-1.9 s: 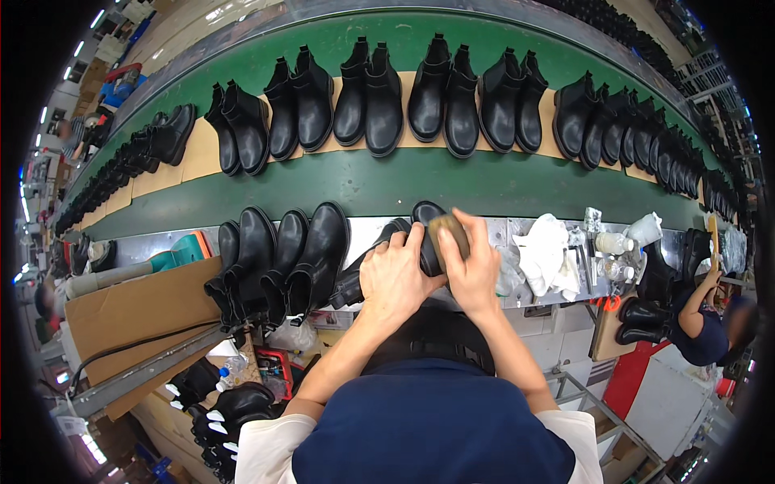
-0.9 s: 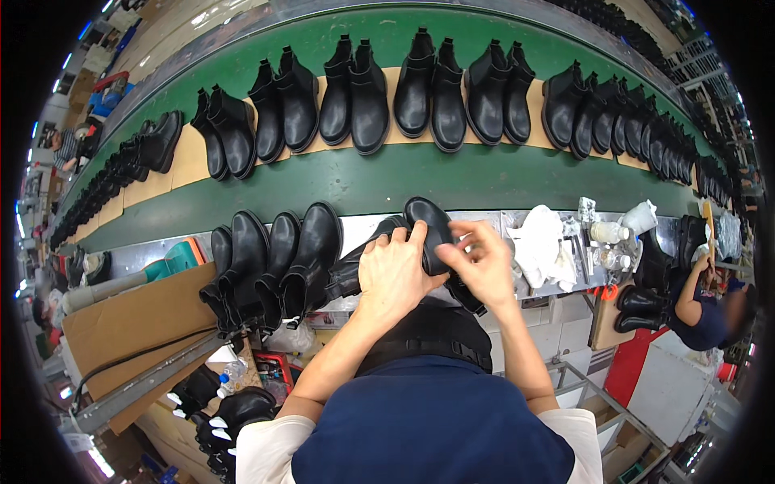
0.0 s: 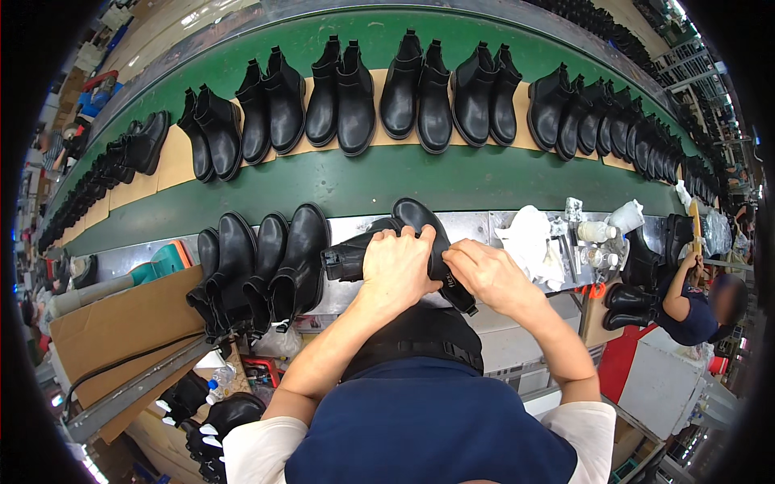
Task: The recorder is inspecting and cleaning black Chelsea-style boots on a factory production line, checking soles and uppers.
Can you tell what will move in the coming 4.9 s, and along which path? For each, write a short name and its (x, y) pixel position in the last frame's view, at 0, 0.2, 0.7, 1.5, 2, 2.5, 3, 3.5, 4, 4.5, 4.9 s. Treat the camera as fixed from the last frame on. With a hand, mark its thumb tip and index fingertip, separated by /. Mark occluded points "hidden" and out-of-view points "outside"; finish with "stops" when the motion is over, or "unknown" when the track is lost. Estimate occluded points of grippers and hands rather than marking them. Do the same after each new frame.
black Chelsea boot: (361, 254) (359, 247) (355, 244) (341, 256) (350, 256) (359, 255) (354, 256) (369, 254) (387, 246) (379, 241) (391, 241)
brown cleaning block: hidden hidden hidden (486, 231) (443, 241) (455, 218) (447, 238) (481, 236) (479, 257) stops
white cloth: (527, 241) (527, 241) (527, 241) (527, 241) (527, 241) (527, 241) (527, 241) (527, 241) (527, 241) (527, 241) (548, 249)
left hand: (431, 280)/(420, 239) (432, 280)/(418, 240) (427, 279)/(415, 239) (426, 265)/(402, 220) (428, 253)/(405, 220) (438, 260)/(417, 224) (433, 261)/(412, 224) (418, 274)/(401, 224) (406, 273)/(395, 189) (392, 277)/(390, 209) (392, 275)/(395, 216)
right hand: (455, 266)/(453, 255) (452, 268)/(453, 262) (454, 250)/(458, 243) (494, 229)/(495, 221) (438, 230)/(446, 222) (455, 200)/(462, 196) (445, 223)/(454, 216) (484, 226)/(486, 222) (410, 261)/(410, 227) (530, 275)/(544, 260) (570, 253)/(565, 259)

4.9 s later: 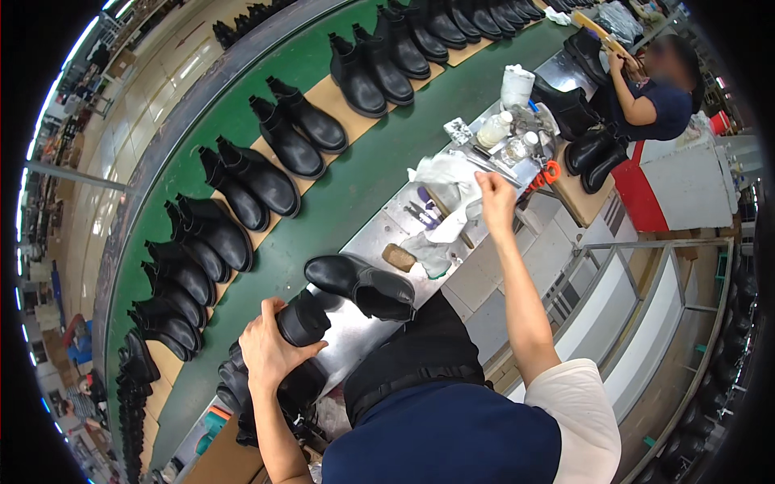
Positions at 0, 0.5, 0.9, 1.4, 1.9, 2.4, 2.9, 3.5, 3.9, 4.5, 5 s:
black Chelsea boot: (294, 324) (299, 307) (304, 299) (296, 309) (276, 319) (280, 328) (283, 333) (278, 332) (282, 334) (290, 340) (293, 344)
white cloth: (453, 194) (542, 208) (536, 203) (531, 187) (524, 168) (323, 268) (315, 277) (351, 293) (314, 285) (327, 295) (343, 287)
left hand: (320, 344)/(280, 307) (317, 329)/(279, 293) (327, 323)/(291, 284) (324, 328)/(269, 297) (306, 331)/(264, 293) (312, 337)/(277, 304) (311, 345)/(276, 312) (304, 344)/(269, 310) (312, 347)/(276, 312) (319, 355)/(285, 322) (316, 359)/(281, 328)
right hand: (478, 176)/(481, 184) (557, 210)/(553, 214) (559, 182)/(550, 185) (549, 167)/(547, 164) (521, 141)/(536, 127) (330, 318)/(319, 319) (332, 284)/(308, 278) (351, 335)/(336, 341) (329, 296)/(305, 294) (341, 302)/(316, 305) (344, 290)/(324, 293)

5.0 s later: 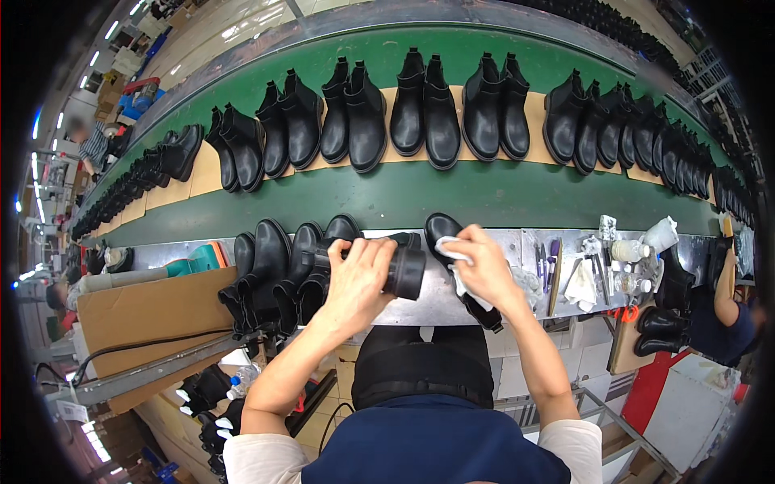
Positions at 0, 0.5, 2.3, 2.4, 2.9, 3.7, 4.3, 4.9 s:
black Chelsea boot: (385, 266) (369, 245) (564, 160) (564, 160) (560, 157) (575, 159) (569, 169) (577, 168)
white cloth: (458, 259) (539, 284) stops
spray gun with white cup: (655, 244) (655, 244) (644, 233) (647, 229) (635, 251) (644, 221) (658, 238) (656, 226)
left hand: (389, 295)/(393, 245) (345, 282)/(348, 239) (543, 198)/(569, 169) (543, 199)/(570, 170) (539, 196)/(565, 170) (544, 197)/(577, 172) (538, 196)/(569, 156) (545, 195)/(578, 158)
right hand: (463, 263)/(445, 250) (612, 286)/(625, 289) (635, 295)/(633, 269) (636, 291)/(634, 265) (628, 314)/(628, 288) (637, 282)/(634, 265) (642, 301)/(646, 277) (648, 292)/(651, 266)

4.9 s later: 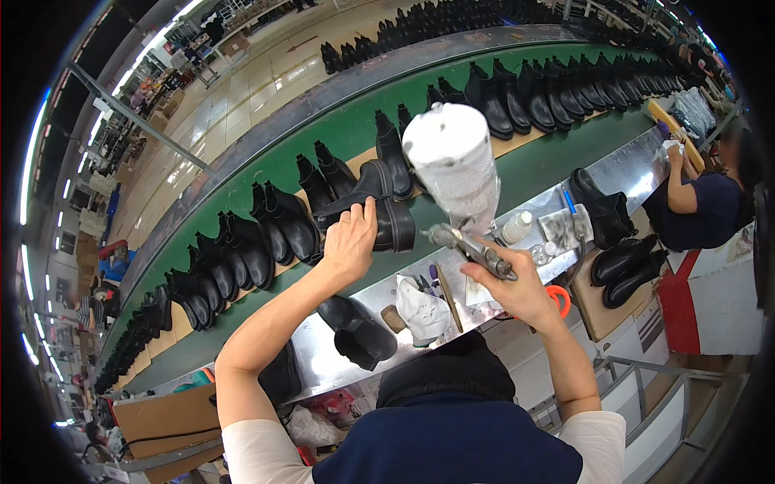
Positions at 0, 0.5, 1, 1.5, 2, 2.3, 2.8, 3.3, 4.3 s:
black Chelsea boot: (373, 208) (377, 221) (370, 241) (367, 236) (360, 233) (352, 232) (327, 220) (273, 243) (281, 341)
black Chelsea boot: (357, 330) (357, 330) (357, 330) (357, 330) (357, 330) (357, 330) (357, 330) (357, 330) (320, 300)
spray gun with white cup: (460, 203) (457, 203) (455, 194) (455, 177) (450, 176) (454, 197) (442, 201) (412, 236) (408, 252)
left hand: (358, 247)/(366, 201) (371, 250)/(359, 219) (374, 243)/(355, 212) (372, 236)/(359, 220) (355, 221)/(354, 218) (345, 220)/(348, 218) (339, 244)/(330, 214) (289, 276)/(291, 241) (331, 327)/(337, 323)
right hand: (468, 275)/(473, 245) (462, 280)/(468, 245) (460, 275)/(466, 244) (459, 258)/(465, 226) (452, 263)/(457, 230) (455, 272)/(460, 240) (444, 276)/(448, 245) (427, 307)/(423, 272) (426, 313)/(423, 301)

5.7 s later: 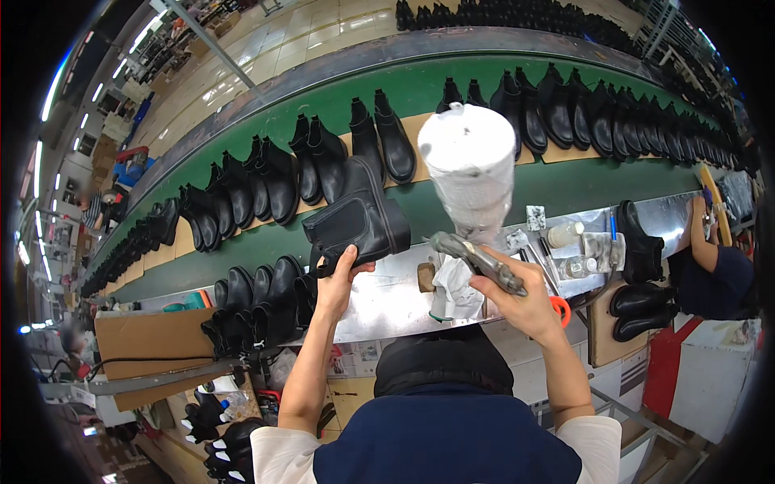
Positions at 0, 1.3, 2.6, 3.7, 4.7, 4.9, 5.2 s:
black Chelsea boot: (309, 278) (309, 278) (309, 278) (311, 264) (280, 254) (288, 263) (300, 270)
black Chelsea boot: (358, 221) (379, 239) (358, 277) (358, 279) (327, 269) (332, 280) (344, 289)
spray gun with white cup: (475, 206) (454, 185) (620, 226) (600, 219) stops
left hand: (353, 246)/(361, 244) (318, 209)/(355, 227) (359, 327)/(340, 300) (340, 295)/(335, 292) (313, 308)/(299, 287) (317, 316)/(304, 296) (322, 323)/(313, 303)
right hand: (474, 286)/(479, 254) (463, 262)/(467, 230) (607, 253)/(606, 254) (392, 304)/(397, 289) (328, 233)/(334, 211) (343, 247)/(342, 228) (347, 243)/(354, 241)

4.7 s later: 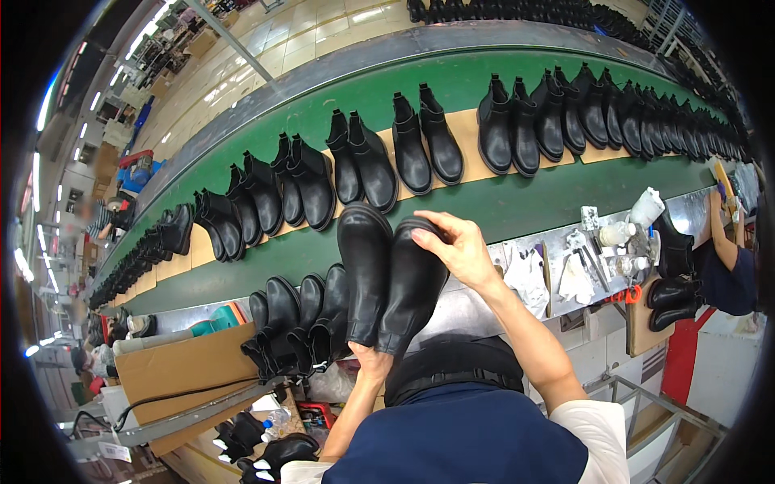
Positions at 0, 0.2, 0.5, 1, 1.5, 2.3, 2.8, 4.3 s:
black Chelsea boot: (366, 269) (371, 277) (381, 284) (395, 311) stops
black Chelsea boot: (413, 281) (414, 292) (423, 299) (432, 301) (428, 305) (419, 290) (415, 290) (443, 270)
brown cleaning block: (494, 277) (494, 277) (494, 277) (494, 277) (495, 272) (480, 271) (478, 273) (499, 254)
left hand: (391, 323)/(374, 301) (393, 331)/(378, 310) (398, 337)/(388, 316) (405, 304)/(389, 291) (448, 280)/(427, 256) (389, 232)/(407, 247) (377, 230)/(396, 244) (441, 254)/(443, 229)
right hand: (419, 241)/(419, 215) (434, 256)/(425, 233) (427, 249)/(431, 246) (482, 282)/(498, 273) (493, 281)/(503, 265) (486, 272)/(489, 259) (485, 276)/(487, 262) (584, 278)/(589, 272)

